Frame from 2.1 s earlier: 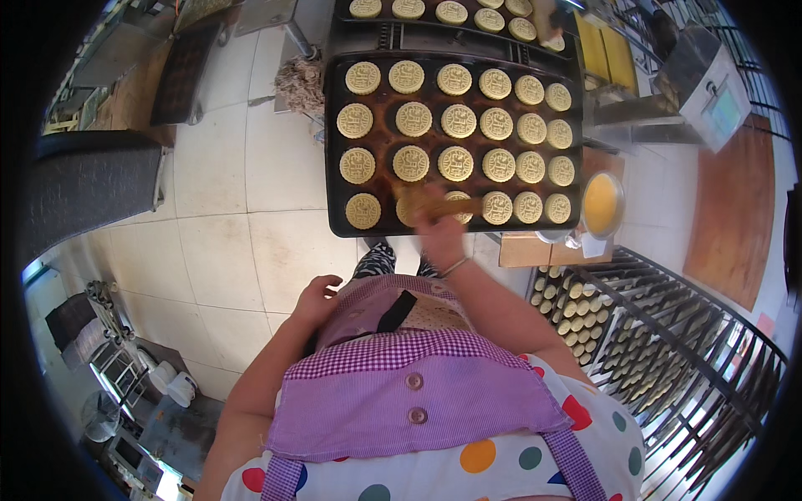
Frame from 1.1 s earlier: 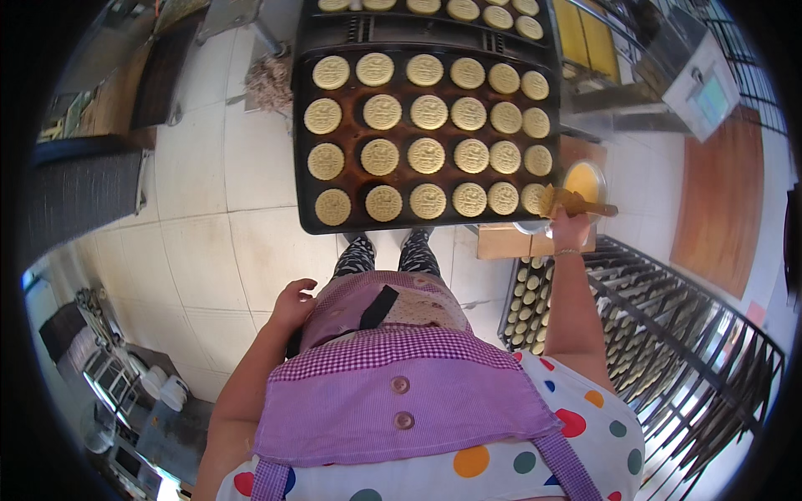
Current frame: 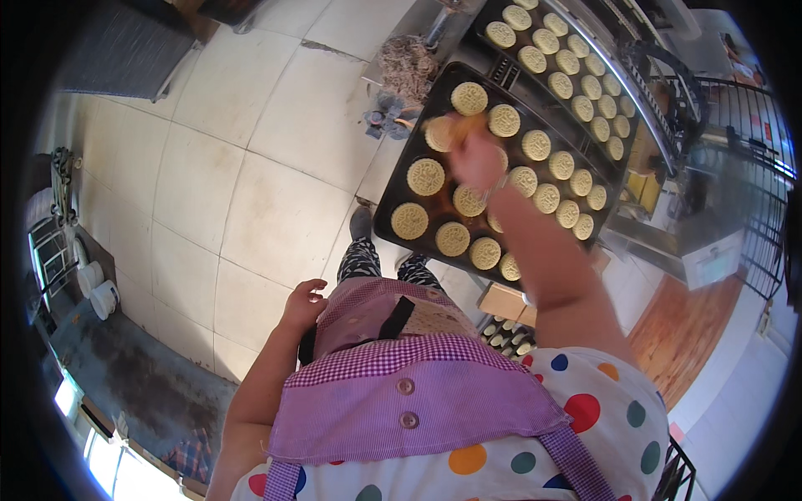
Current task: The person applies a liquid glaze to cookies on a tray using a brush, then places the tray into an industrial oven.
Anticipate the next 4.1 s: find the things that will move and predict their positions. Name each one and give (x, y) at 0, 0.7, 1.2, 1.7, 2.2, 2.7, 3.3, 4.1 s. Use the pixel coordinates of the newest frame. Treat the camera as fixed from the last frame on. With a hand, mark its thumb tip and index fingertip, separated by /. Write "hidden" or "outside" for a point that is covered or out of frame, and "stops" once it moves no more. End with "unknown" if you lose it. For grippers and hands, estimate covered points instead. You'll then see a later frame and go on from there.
wooden pastry brush: (461, 129) (493, 243) (539, 286) (615, 210) (469, 264) (576, 302) (573, 306) (511, 153)
black baking tray of cookies: (491, 178) (494, 191) (486, 192) (484, 192) (488, 190) (490, 185) (486, 183) (496, 192)
left hand: (324, 301)/(323, 284) (362, 218)/(366, 196) (341, 214)/(346, 192) (340, 211)/(344, 188) (350, 210)/(354, 187) (353, 208)/(356, 184) (337, 205)/(340, 181) (359, 216)/(361, 194)
right hand: (453, 140)/(460, 135) (494, 254)/(492, 242) (537, 295)/(538, 283) (606, 214)/(610, 208) (467, 265)/(476, 250) (569, 294)/(569, 296) (572, 302)/(582, 298) (510, 164)/(517, 151)

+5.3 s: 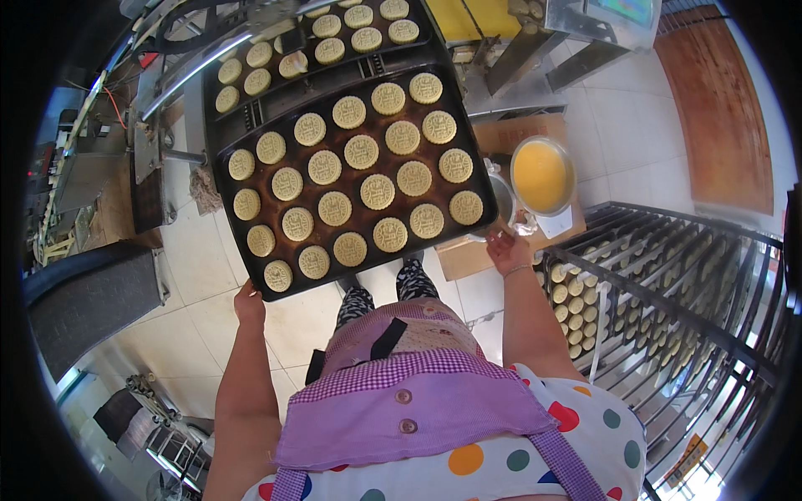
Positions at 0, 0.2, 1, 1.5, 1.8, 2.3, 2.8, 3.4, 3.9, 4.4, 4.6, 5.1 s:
wooden pastry brush: hidden hidden (493, 216) (493, 216) (493, 216) (493, 216) (493, 216) (501, 217) (544, 212) (575, 201) (570, 196) (548, 190)
black baking tray of cookies: (355, 179) (362, 176) (413, 296) (505, 358) (533, 336) (581, 315) (581, 315) (581, 315) (581, 315) hidden hidden hidden
black baking tray of cookies: (313, 44) (313, 44) (313, 44) (313, 44) (313, 44) (313, 44) (313, 44) (313, 44) (346, 101) (364, 160) (364, 175) (364, 197)
left hand: (258, 290)/(250, 275) (260, 261)/(259, 257) (274, 317)/(282, 294) (457, 324)/(467, 309) (506, 285)/(501, 263) (501, 321)/(513, 307) (369, 313)/(377, 300) (341, 235)/(341, 217) (311, 183)/(316, 181) (336, 258)/(337, 254) (341, 275)/(342, 271) (356, 313)/(356, 311)
right hand: (517, 230)/(501, 229) (525, 207)/(500, 213) (510, 353)/(490, 349) (504, 422)/(490, 414) (522, 408)/(507, 402) (557, 345)/(544, 332) (512, 256)/(525, 247) (510, 219)/(515, 212) (536, 211)/(537, 210) (566, 197)/(567, 197) (562, 195)/(566, 191) (533, 196)/(546, 179)

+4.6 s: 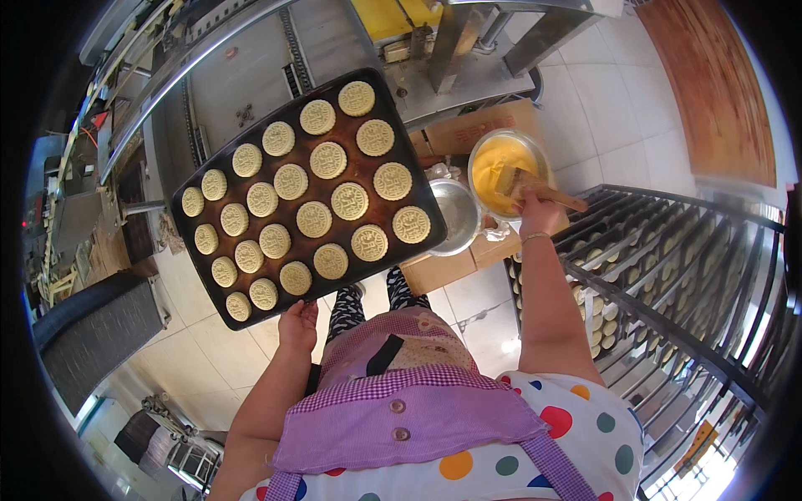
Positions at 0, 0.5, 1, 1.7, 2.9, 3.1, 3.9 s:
wooden pastry brush: (536, 189) (497, 194) (299, 140) (295, 142) (381, 146) (407, 133) (539, 186)
black baking tray of cookies: (305, 200) (306, 219) stops
left hand: (300, 302)/(301, 297) (316, 339)/(317, 336) (278, 345)/(278, 340) (263, 350)/(262, 343) (284, 342)/(280, 333) (297, 345)/(291, 336) (346, 335)/(340, 325)
right hand: (527, 190)/(532, 184) (480, 202)/(497, 178) (288, 150)/(298, 125) (284, 148)/(298, 129) (367, 152)/(379, 138) (390, 141)/(401, 127) (529, 187)/(535, 188)

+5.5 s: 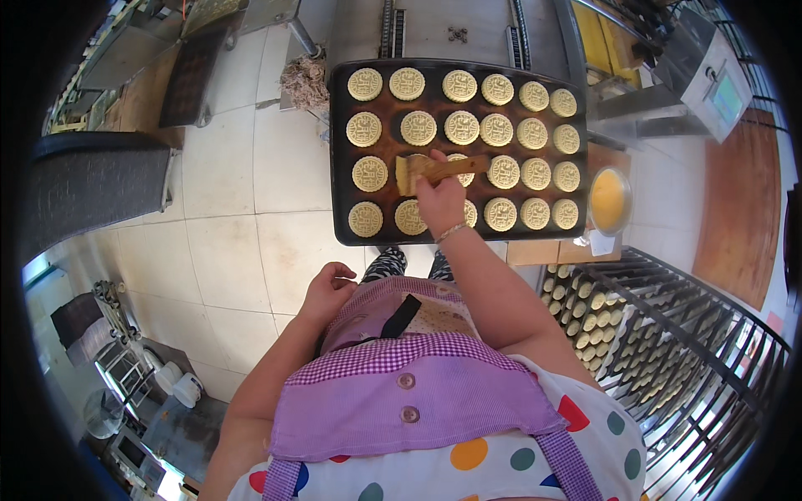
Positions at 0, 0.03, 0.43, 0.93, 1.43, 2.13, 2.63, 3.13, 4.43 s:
wooden pastry brush: (439, 169) (444, 169) (557, 180) (563, 223) (594, 223) (359, 204) (359, 118) (450, 125) (534, 76)
left hand: (354, 288)/(347, 276) (352, 287)/(346, 275) (340, 289)/(334, 278) (346, 286)/(340, 275) (353, 286)/(347, 274) (337, 310)/(329, 302) (342, 307)/(334, 301) (357, 292)/(348, 284) (398, 279)/(390, 269)
right hand: (429, 177)/(442, 157) (439, 176)/(451, 158) (537, 178)/(543, 180) (534, 221)/(547, 211) (579, 223)/(583, 218) (358, 227)/(357, 212) (361, 132)/(365, 125) (439, 142)/(430, 132) (513, 80)/(517, 81)

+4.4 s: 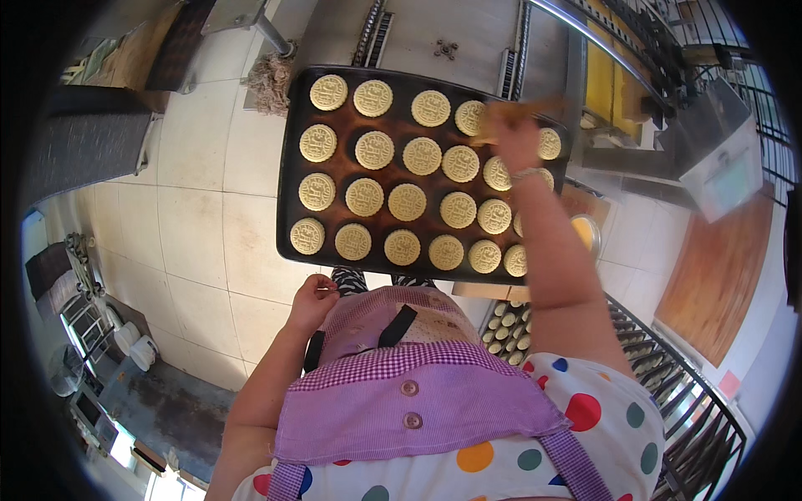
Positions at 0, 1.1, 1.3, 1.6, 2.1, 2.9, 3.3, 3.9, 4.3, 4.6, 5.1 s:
wooden pastry brush: (520, 114) (540, 228) (473, 231) (451, 257) (485, 267) hidden hidden (520, 264) stops
black baking tray of cookies: (421, 178) (421, 178) (421, 178) (421, 178) (421, 178) (428, 175) (420, 176) (446, 327) (476, 378) (491, 375) (549, 376)
left hand: (337, 297)/(331, 285) (289, 288)/(284, 275) (290, 286)/(285, 273) (292, 288)/(288, 274) (290, 266)/(286, 255) (264, 211)/(264, 208) (262, 197)/(280, 197) (353, 287)/(372, 271) (475, 329)/(481, 324) (513, 324)/(514, 314) (490, 342)/(505, 329)
right hand: (495, 114)/(501, 113) (521, 221)/(529, 221) (451, 228)/(457, 231) (444, 259)/(451, 257) (478, 267)/(492, 255) (532, 271)/(514, 264) (543, 251)/(528, 249) (459, 405)/(443, 393) (437, 440)/(425, 428) (446, 432)/(437, 418) (507, 388)/(511, 380)

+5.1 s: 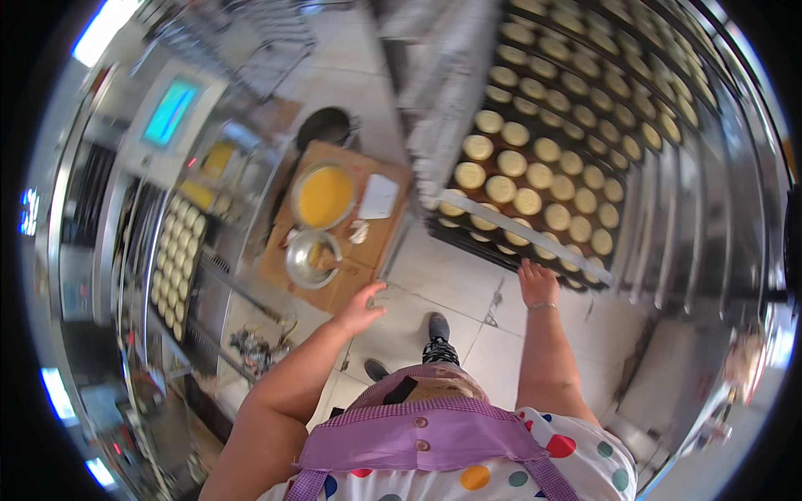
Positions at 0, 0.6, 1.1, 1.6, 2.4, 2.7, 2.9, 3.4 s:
frayed brown rag: (207, 377) (207, 377) (209, 378) (231, 395) (269, 402) (290, 425) (271, 399) (253, 386)
left hand: (381, 313)/(381, 289) (254, 391)/(243, 391) (232, 371)/(222, 366) (233, 390)/(240, 370) (247, 380)/(262, 342) (260, 361)/(286, 362) (254, 337)/(285, 336) (267, 354)/(283, 330)
right hand: (541, 268)/(536, 258) (396, 330)/(404, 318) (381, 367)/(390, 356) (241, 359)/(241, 338) (267, 324)/(250, 315) (291, 376)/(272, 350) (290, 398)/(289, 351) (267, 398)/(276, 339)

